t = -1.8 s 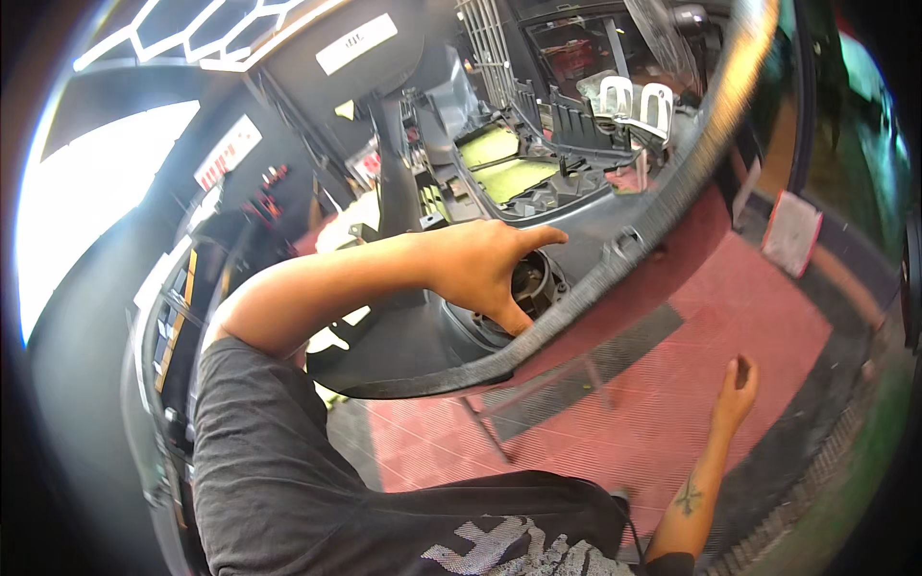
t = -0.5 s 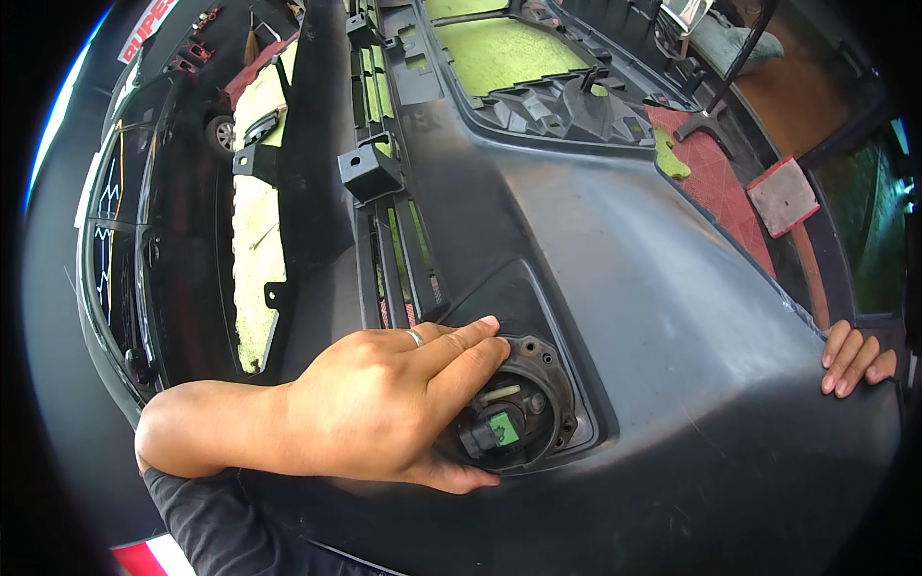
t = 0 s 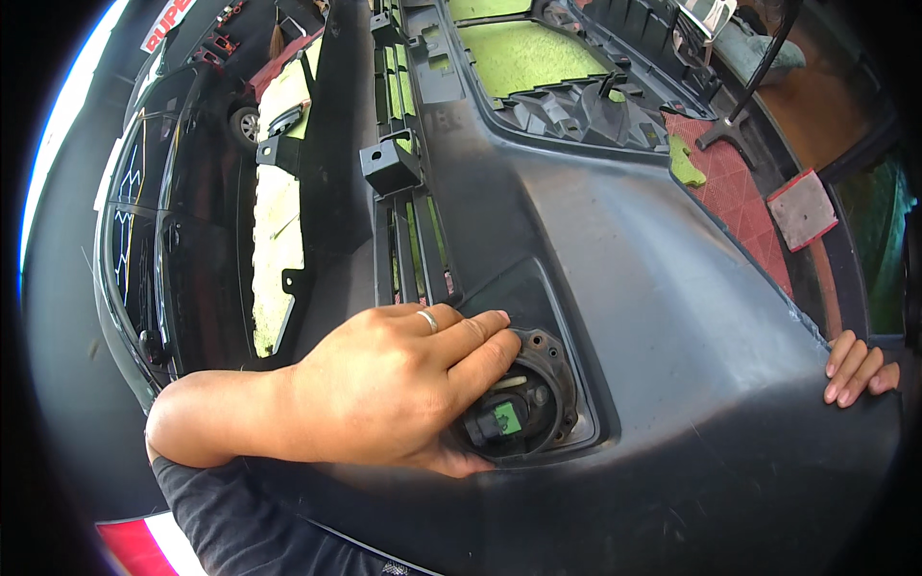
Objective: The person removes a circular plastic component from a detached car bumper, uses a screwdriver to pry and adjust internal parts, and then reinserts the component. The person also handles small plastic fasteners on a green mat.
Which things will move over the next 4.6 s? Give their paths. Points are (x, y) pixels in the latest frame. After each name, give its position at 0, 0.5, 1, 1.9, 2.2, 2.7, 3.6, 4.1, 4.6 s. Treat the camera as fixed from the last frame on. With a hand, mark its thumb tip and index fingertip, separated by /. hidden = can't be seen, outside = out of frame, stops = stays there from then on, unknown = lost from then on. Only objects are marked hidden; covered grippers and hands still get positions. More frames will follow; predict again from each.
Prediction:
round black fog light: (511, 399) (508, 390) (507, 398) (467, 425) (467, 425) (481, 426) (242, 450) (231, 432) (299, 225)
left hand: (475, 458)/(501, 337) (466, 449)/(497, 332) (467, 454)/(495, 336) (440, 423)/(452, 248) (386, 340)/(419, 281) (464, 431)/(530, 382) (307, 502)/(198, 344) (274, 447)/(157, 328) (304, 228)/(280, 170)
right hand: (880, 398)/(872, 393) (881, 398)/(873, 385) (883, 390)/(879, 369) (888, 355)/(881, 337) (886, 386)/(891, 351) (886, 387)/(890, 350) (888, 402)/(894, 348) (888, 402)/(894, 350) (894, 362)/(895, 317)

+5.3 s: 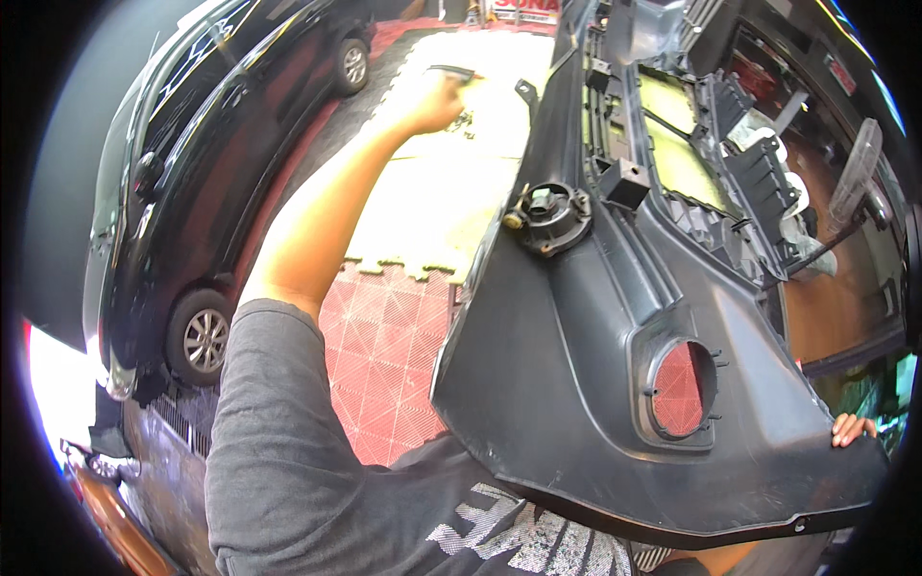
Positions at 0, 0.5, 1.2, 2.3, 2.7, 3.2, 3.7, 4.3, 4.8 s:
flat orange metal pry tool: hidden (456, 157) (231, 262) (764, 474) (816, 474) (853, 294) (770, 297) (693, 299) (675, 346)
left hand: (463, 102)/(457, 100) (427, 164)/(426, 160) (273, 263)/(266, 259) outside (812, 419)/(812, 424) (844, 447)/(828, 453) unknown
right hand: (866, 419)/(876, 380) (862, 454)/(874, 416) (875, 412)/(866, 410) (830, 358)/(820, 345) (817, 415)/(811, 427) (845, 315)/(840, 321) (776, 281)/(758, 270) (705, 305)/(686, 327) (689, 345)/(670, 372)

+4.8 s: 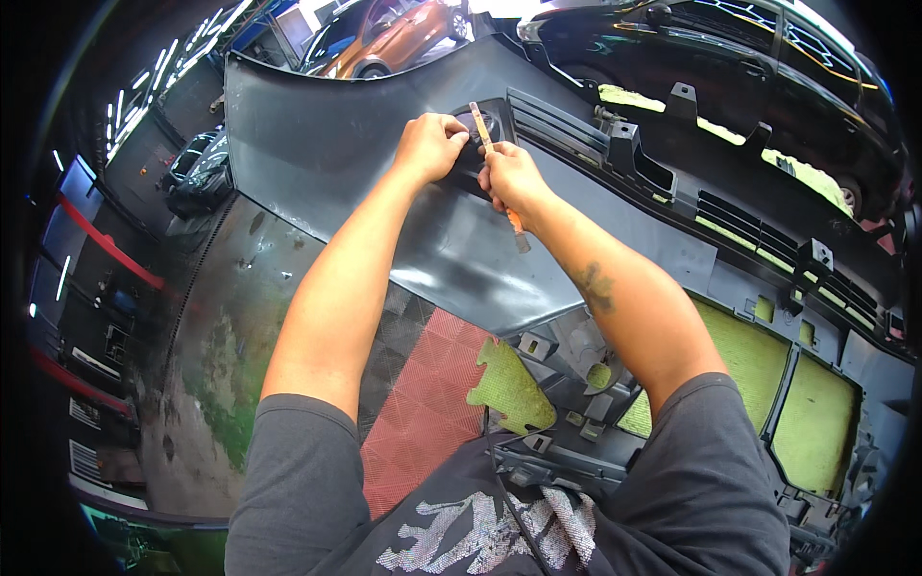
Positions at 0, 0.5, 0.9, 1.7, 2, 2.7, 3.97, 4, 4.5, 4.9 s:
flat orange metal pry tool: (498, 176) (489, 180) (490, 181) (491, 182) (488, 179) (492, 184) (491, 184) (489, 184) (501, 195) (489, 175)
right hand: (491, 156)/(482, 155) (481, 159)/(468, 160) (483, 161)/(471, 160) (483, 163)/(468, 161) (477, 157)/(466, 159) (484, 162)/(468, 160) (481, 169)/(466, 169) (480, 167)/(465, 166) (490, 172)/(476, 178) (476, 153)/(463, 156)

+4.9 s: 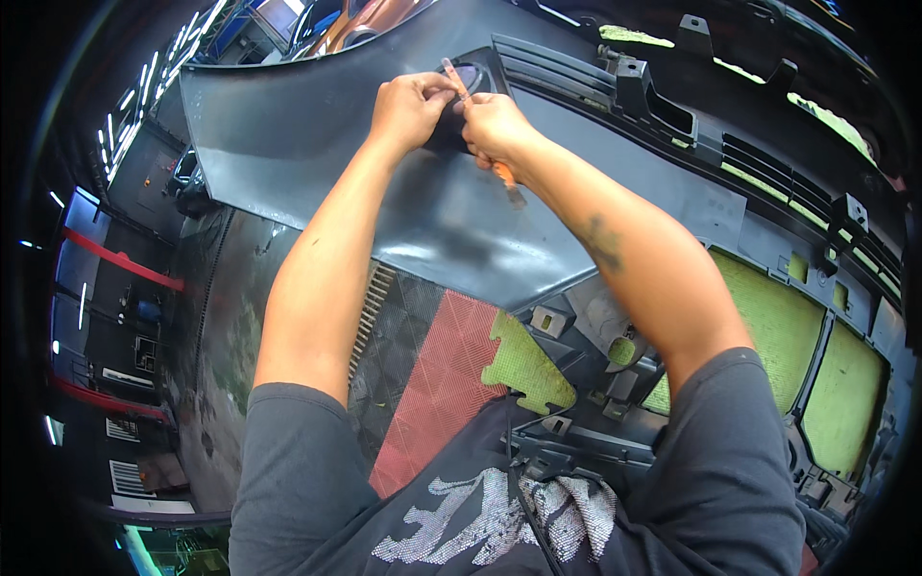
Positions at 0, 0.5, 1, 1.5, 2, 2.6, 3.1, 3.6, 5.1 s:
flat orange metal pry tool: (483, 130) (510, 164) (488, 134) (510, 158) (486, 133) (524, 150) (503, 126) (539, 156) (505, 122)
left hand: (451, 93)/(452, 86) (452, 90)/(454, 82) (451, 91)/(452, 82) (454, 90)/(455, 83) (437, 91)/(435, 85) (203, 79)/(220, 51) (196, 67)/(206, 52) (194, 78)/(211, 59) (194, 76)/(200, 56)
right hand: (465, 108)/(452, 113) (477, 129)/(469, 143) (472, 112)/(458, 113) (482, 130)/(469, 136) (466, 114)/(454, 119) (491, 125)/(478, 131) (473, 108)/(461, 111) (502, 138)/(489, 143) (471, 107)/(460, 113)

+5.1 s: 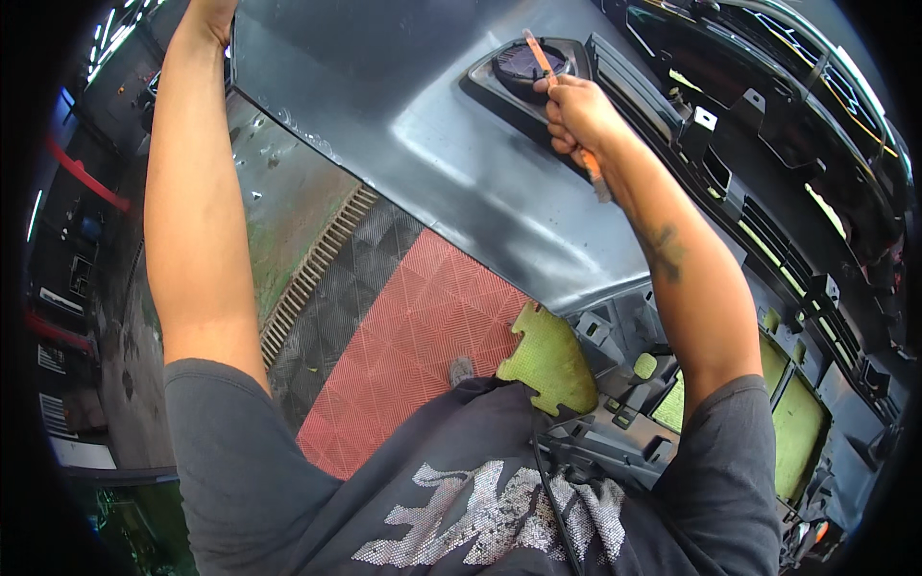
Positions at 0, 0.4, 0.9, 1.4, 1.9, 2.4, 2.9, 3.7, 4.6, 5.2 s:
flat orange metal pry tool: (566, 115) (592, 106) (532, 53) (627, 46) (610, 220) (624, 231) stops
left hand: outside outside outside outside (540, 54)/(525, 38) (498, 112)/(523, 54) (511, 118)/(522, 53) (283, 327)/(301, 293) (342, 105)/(353, 106) (524, 45)/(532, 53)
right hand: (552, 90)/(534, 91) (577, 73)/(559, 72) (538, 88)/(543, 68) (604, 32)/(605, 44) (632, 248)/(636, 212) (826, 364)/(834, 346) (858, 308)/(863, 288) (686, 300)/(693, 259) (741, 199)/(747, 205) outside

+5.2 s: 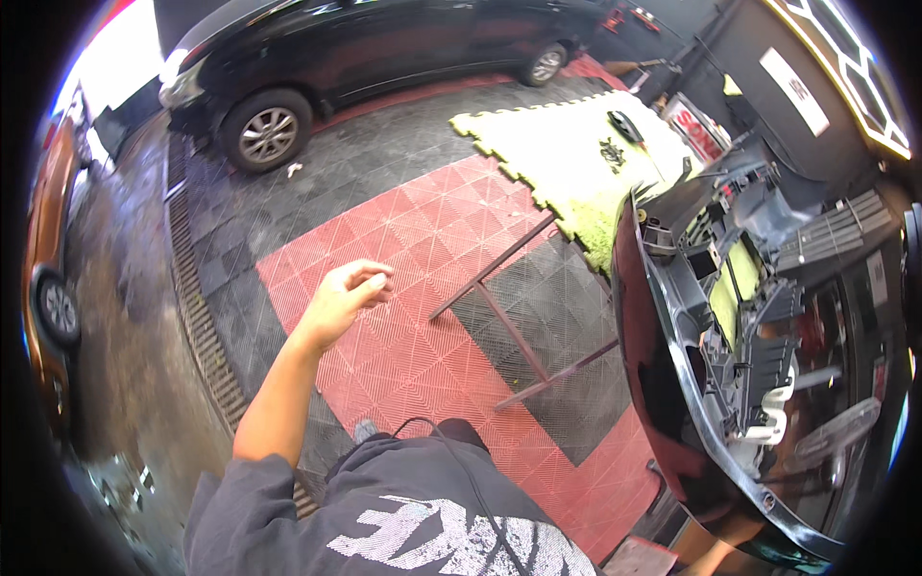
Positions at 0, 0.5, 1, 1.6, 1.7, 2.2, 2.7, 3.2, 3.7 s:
round black fog light: (658, 235) (658, 235) (658, 235) (687, 229) (720, 196) (704, 384) (683, 394) stops
left hand: (382, 280)/(391, 275) (540, 193)/(547, 199) (679, 208)/(692, 203) (677, 233)/(700, 233) (714, 197)/(738, 205) (697, 350)/(733, 395) (689, 350)/(711, 411) (683, 351)/(703, 408) (681, 353)/(722, 415)
right hand: (789, 458)/(788, 457) (640, 473)/(646, 474) (483, 478)/(493, 483) (367, 460)/(370, 474) (381, 474)/(387, 487) (457, 510)/(466, 520) (412, 469)/(416, 479) (423, 473)/(431, 483) (483, 481)/(496, 491)

